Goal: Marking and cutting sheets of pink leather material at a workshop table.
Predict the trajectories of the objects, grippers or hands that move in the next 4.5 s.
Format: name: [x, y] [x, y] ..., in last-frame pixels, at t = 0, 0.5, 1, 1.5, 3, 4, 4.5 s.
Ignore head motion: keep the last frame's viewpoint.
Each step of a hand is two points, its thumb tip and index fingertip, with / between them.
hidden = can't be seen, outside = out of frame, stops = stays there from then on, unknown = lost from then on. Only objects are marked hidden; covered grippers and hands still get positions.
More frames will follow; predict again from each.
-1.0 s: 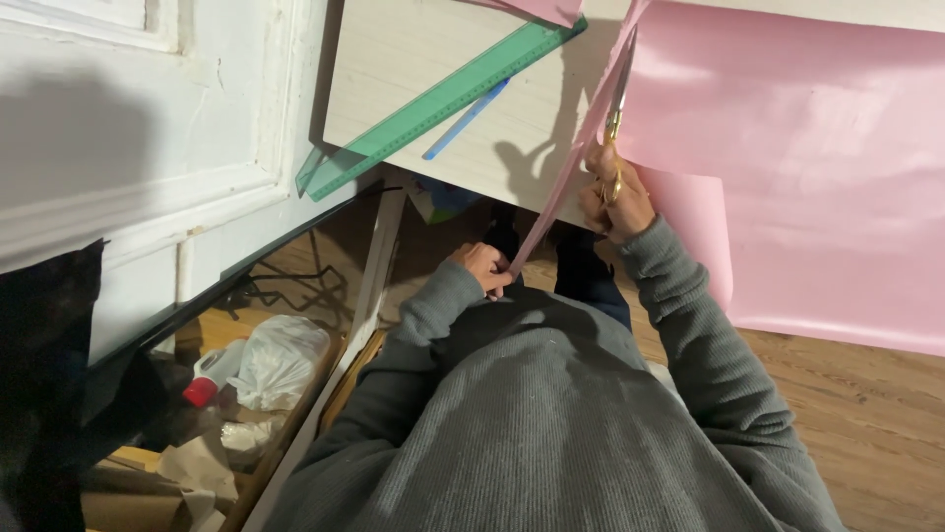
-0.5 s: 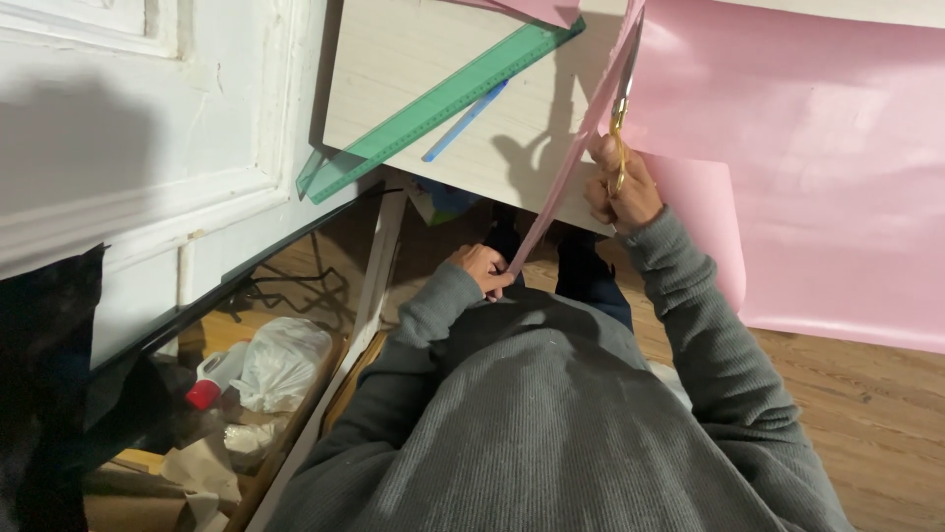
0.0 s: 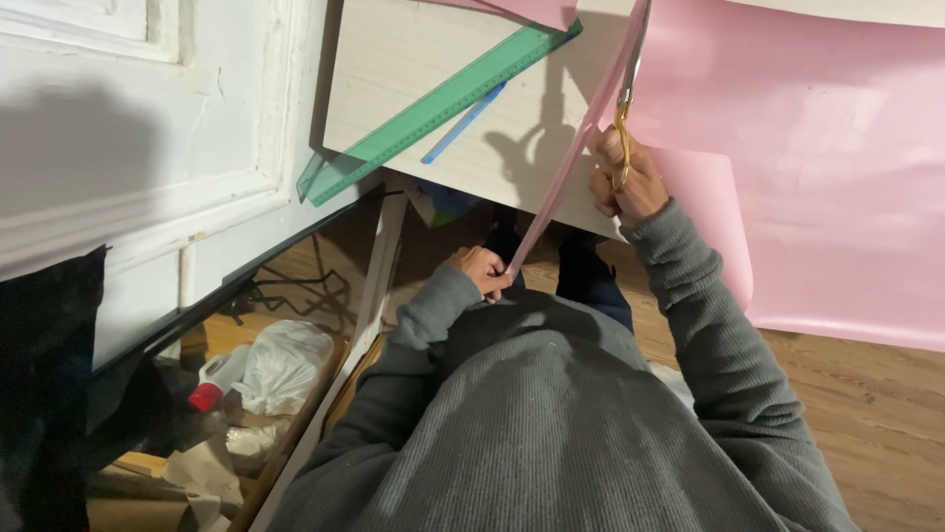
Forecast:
gold-handled scissors: [625, 100] [630, 87] [638, 81] [755, 240] outside outside outside
narrow pink leather strip: [577, 148] [579, 144] [571, 146] [586, 238] outside outside outside
left hand: [510, 278]/[499, 281] [511, 279]/[498, 282] [506, 282]/[495, 278] [560, 281]/[572, 281] outside outside outside
right hand: [618, 133]/[608, 156] [625, 114]/[611, 140] [657, 112]/[620, 146] [661, 310]/[673, 250] outside outside outside

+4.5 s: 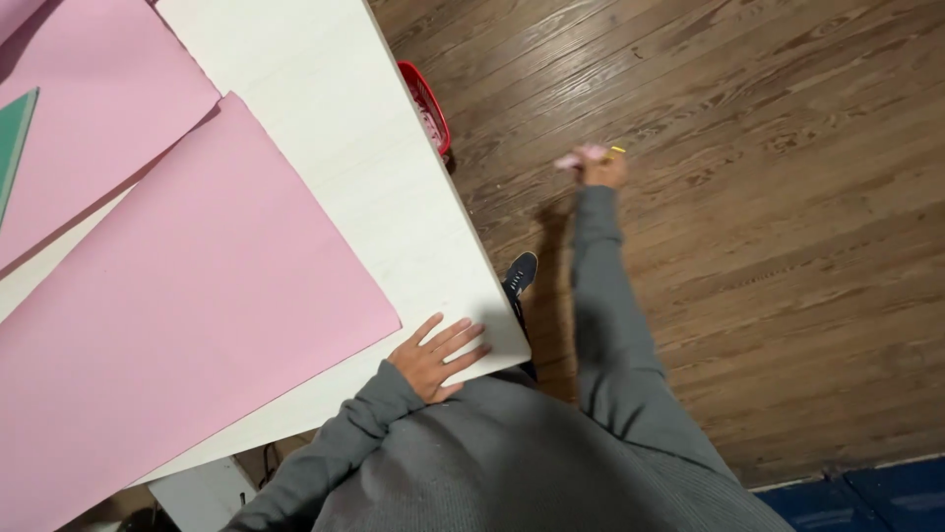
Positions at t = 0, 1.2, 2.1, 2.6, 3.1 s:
gold-handled scissors: [616, 149] [638, 323] [526, 418] [175, 357] [43, 474]
left hand: [461, 388]/[487, 348] [445, 414]/[445, 375] [164, 454]/[103, 428] [231, 467]/[200, 455] [259, 472]/[235, 457]
right hand: [580, 150]/[591, 147] [650, 306]/[617, 317] [509, 420]/[508, 395] [200, 381]/[198, 360] [65, 489]/[89, 470]

